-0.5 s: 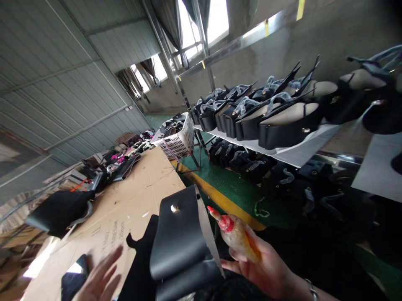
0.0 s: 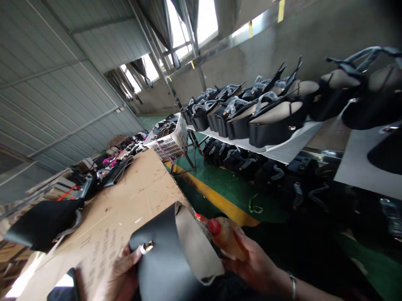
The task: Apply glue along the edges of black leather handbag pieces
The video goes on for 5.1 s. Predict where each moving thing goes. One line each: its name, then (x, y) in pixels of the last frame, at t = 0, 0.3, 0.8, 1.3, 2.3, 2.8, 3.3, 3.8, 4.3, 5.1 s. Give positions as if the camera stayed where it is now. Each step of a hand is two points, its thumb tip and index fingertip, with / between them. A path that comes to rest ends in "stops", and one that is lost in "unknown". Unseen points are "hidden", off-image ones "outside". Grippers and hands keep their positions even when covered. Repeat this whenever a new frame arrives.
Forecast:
black leather handbag shell: (173, 255) (161, 228) (175, 223) (175, 223) (176, 220) (177, 221) (177, 220) (177, 221) (179, 218) (158, 193)
glue bottle with red nozzle: (225, 237) (239, 222) (243, 215) (235, 211) (234, 202) (236, 213) (236, 239) (238, 225) (239, 234) (248, 219)
left hand: (143, 248)/(140, 232) (133, 218)/(133, 210) (158, 208)/(160, 196) (158, 210)/(160, 199) (161, 208)/(163, 196) (162, 207)/(164, 197) (161, 209)/(163, 197) (162, 210)/(164, 199) (164, 210)/(165, 201) (138, 197)/(140, 193)
right hand: (233, 228)/(219, 226) (249, 217)/(240, 212) (246, 216)/(251, 210) (237, 212)/(241, 207) (236, 202)/(241, 199) (238, 214)/(242, 209) (239, 238)/(242, 233) (241, 226)/(245, 220) (241, 233)/(245, 227) (253, 215)/(254, 210)

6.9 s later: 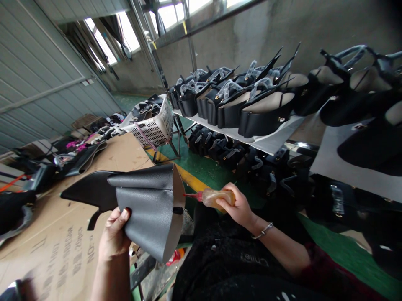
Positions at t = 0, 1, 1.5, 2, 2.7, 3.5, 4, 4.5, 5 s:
black leather handbag shell: (141, 206) (141, 206) (143, 205) (143, 204) (142, 203) (140, 207) (145, 219) (155, 221) (168, 224)
glue bottle with red nozzle: (215, 199) (217, 215) (218, 206) (218, 211) (217, 207) (224, 205) (221, 200) (230, 212) (218, 217)
left hand: (132, 212)/(132, 205) (131, 213)/(131, 206) (134, 211)/(135, 205) (134, 210)/(134, 206) (136, 209)/(136, 204) (126, 225)/(123, 220) (133, 246)/(130, 238) unknown
right hand: (218, 199)/(223, 195) (219, 213)/(224, 207) (221, 207)/(225, 204) (222, 210)/(225, 206) (221, 207)/(225, 204) (227, 205)/(231, 199) (223, 199)/(228, 194) (239, 203)/(231, 205) (229, 209)/(218, 212)

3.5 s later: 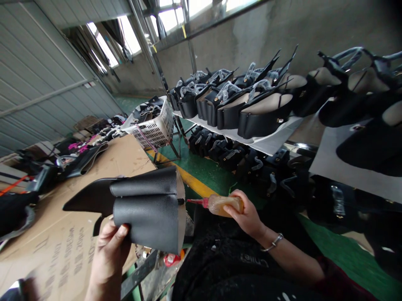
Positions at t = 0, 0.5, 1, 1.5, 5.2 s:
black leather handbag shell: (139, 207) (144, 220) (154, 221) (166, 224) hidden
glue bottle with red nozzle: (223, 206) (220, 200) (228, 212) (216, 217) (229, 239)
left hand: (126, 225)/(123, 220) (132, 246)/(129, 238) unknown
right hand: (225, 205)/(229, 199) (221, 200)/(227, 195) (237, 203)/(229, 205) (227, 209)/(217, 212) (233, 235)/(234, 226)

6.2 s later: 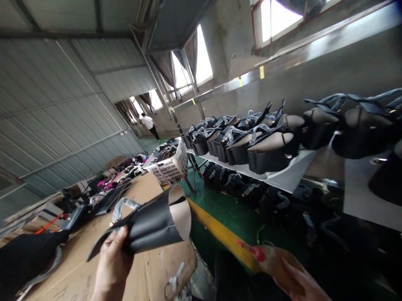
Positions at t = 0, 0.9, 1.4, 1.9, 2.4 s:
black leather handbag shell: (151, 224) (173, 268) stops
glue bottle with red nozzle: (278, 264) (244, 249) (248, 272) (247, 263) (248, 285)
left hand: (126, 227)/(123, 233) (157, 282)/(150, 299) stops
right hand: (283, 260)/(272, 254) (246, 248)/(251, 241) (250, 270)/(254, 261) (249, 263)/(253, 255) (251, 282)/(255, 272)

